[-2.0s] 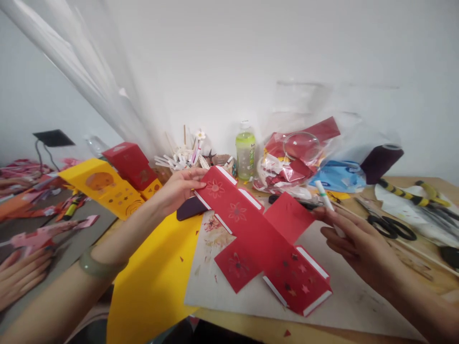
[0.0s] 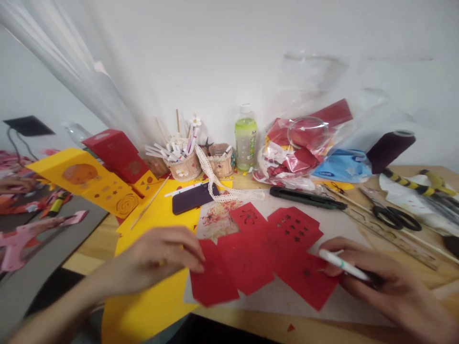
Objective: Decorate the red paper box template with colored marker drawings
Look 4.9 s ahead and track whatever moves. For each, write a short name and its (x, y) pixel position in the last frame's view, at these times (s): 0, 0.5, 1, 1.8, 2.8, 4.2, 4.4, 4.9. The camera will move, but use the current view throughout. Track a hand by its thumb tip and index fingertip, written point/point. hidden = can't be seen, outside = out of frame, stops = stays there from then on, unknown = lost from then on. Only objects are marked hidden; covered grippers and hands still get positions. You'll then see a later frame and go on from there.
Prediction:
red paper box template: (262, 250) (248, 200) (243, 218) (242, 225) stops
white marker with green tip: (346, 267) (315, 223) (329, 238) hidden hidden (319, 227) (321, 227) (322, 225)
white marker cap: (328, 256) (306, 197) (305, 213) hidden (251, 231) hidden hidden hidden
left hand: (192, 259)/(208, 271) (247, 112)/(269, 90) (249, 248)/(257, 233) (281, 202)/(267, 185) (259, 224)/(251, 230) (266, 233)/(270, 233) (265, 234)/(270, 233) (264, 238)/(271, 233)
right hand: (327, 270)/(322, 272) (293, 235)/(297, 244) (335, 237)/(321, 244) unknown

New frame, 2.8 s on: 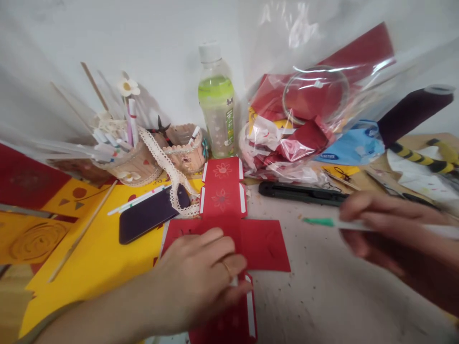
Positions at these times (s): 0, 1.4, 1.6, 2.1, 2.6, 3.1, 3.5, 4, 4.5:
white marker with green tip: hidden (336, 248) (339, 248) (341, 246) (342, 247) (344, 247) (347, 248) (347, 245) (345, 250)
left hand: (246, 274)/(235, 269) (256, 257)/(262, 252) (255, 258)/(262, 252) (255, 262)/(263, 252) stops

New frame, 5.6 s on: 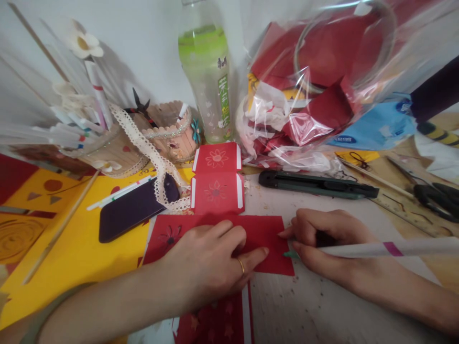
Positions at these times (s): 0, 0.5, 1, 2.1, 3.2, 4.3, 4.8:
white marker with green tip: (372, 250) (374, 247) (362, 257) (357, 259) (369, 253) (356, 254) (355, 252)
left hand: (251, 264)/(261, 251) (251, 264)/(261, 251) (251, 262)/(259, 248) (249, 259)/(257, 248) (247, 265)/(256, 250) (248, 250)/(259, 242) (248, 250)/(260, 240)
right hand: (296, 242)/(322, 253) (293, 240)/(322, 251) (281, 240)/(306, 253) (287, 246)/(317, 260) (288, 245)/(315, 257) (281, 235)/(306, 252) (283, 233)/(309, 252)

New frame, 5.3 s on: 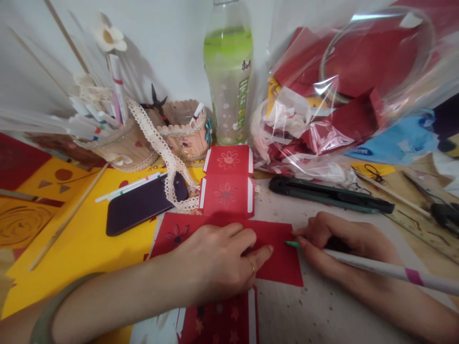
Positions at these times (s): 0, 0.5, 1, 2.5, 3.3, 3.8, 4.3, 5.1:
white marker with green tip: (377, 267) (384, 263) (382, 262) (372, 264) (366, 265) (361, 269) (376, 242) (354, 255)
left hand: (254, 257)/(268, 248) (254, 256)/(269, 248) (257, 257)/(272, 243) (253, 255)/(271, 246) (257, 254)/(264, 250) (258, 255)/(266, 250) (253, 256)/(256, 254) (249, 248)/(256, 236)
right hand: (298, 238)/(325, 259) (305, 235)/(329, 256) (304, 232)/(324, 252) (294, 233)/(318, 256) (292, 238)/(315, 259) (288, 247)/(312, 266) (313, 214)/(336, 233) (280, 230)/(300, 246)

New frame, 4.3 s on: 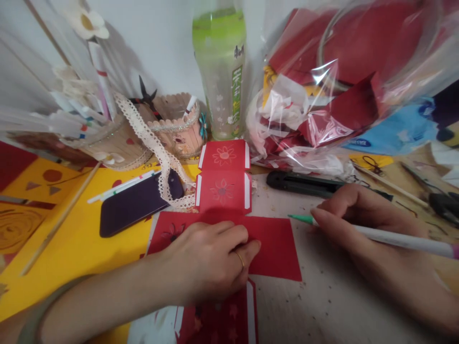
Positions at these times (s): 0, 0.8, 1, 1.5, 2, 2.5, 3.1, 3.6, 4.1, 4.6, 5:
white marker with green tip: (377, 235) (354, 248) (347, 244) (347, 245) (351, 247) (352, 246) (358, 252) (366, 247) (349, 252) (346, 254) (353, 260)
left hand: (251, 253)/(254, 250) (247, 244)/(254, 231) stops
right hand: (312, 208)/(336, 226) (278, 225)/(298, 240) (277, 225)/(294, 239) (275, 225)/(292, 238) (280, 224)/(299, 240) (281, 225)/(298, 241) (280, 231)/(303, 246) (285, 225)/(309, 243) (276, 230)/(293, 241) (273, 232)/(291, 244) (275, 238)/(297, 251)

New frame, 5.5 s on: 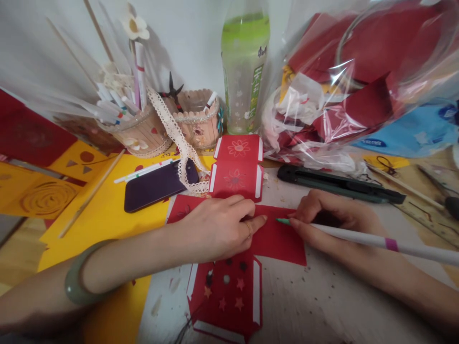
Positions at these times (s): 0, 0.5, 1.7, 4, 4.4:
white marker with green tip: (367, 240) (364, 245) (370, 227) (320, 243) (335, 249)
white marker cap: hidden hidden (237, 232) (229, 233) (227, 229)
left hand: (256, 229)/(263, 219) (255, 230)/(264, 218) (246, 228)/(254, 226) (236, 227)/(253, 234) (238, 227)/(253, 235)
right hand: (288, 219)/(307, 231) (283, 225)/(306, 238) (291, 212)/(317, 228) (281, 232)/(296, 247) (276, 235)/(293, 250)

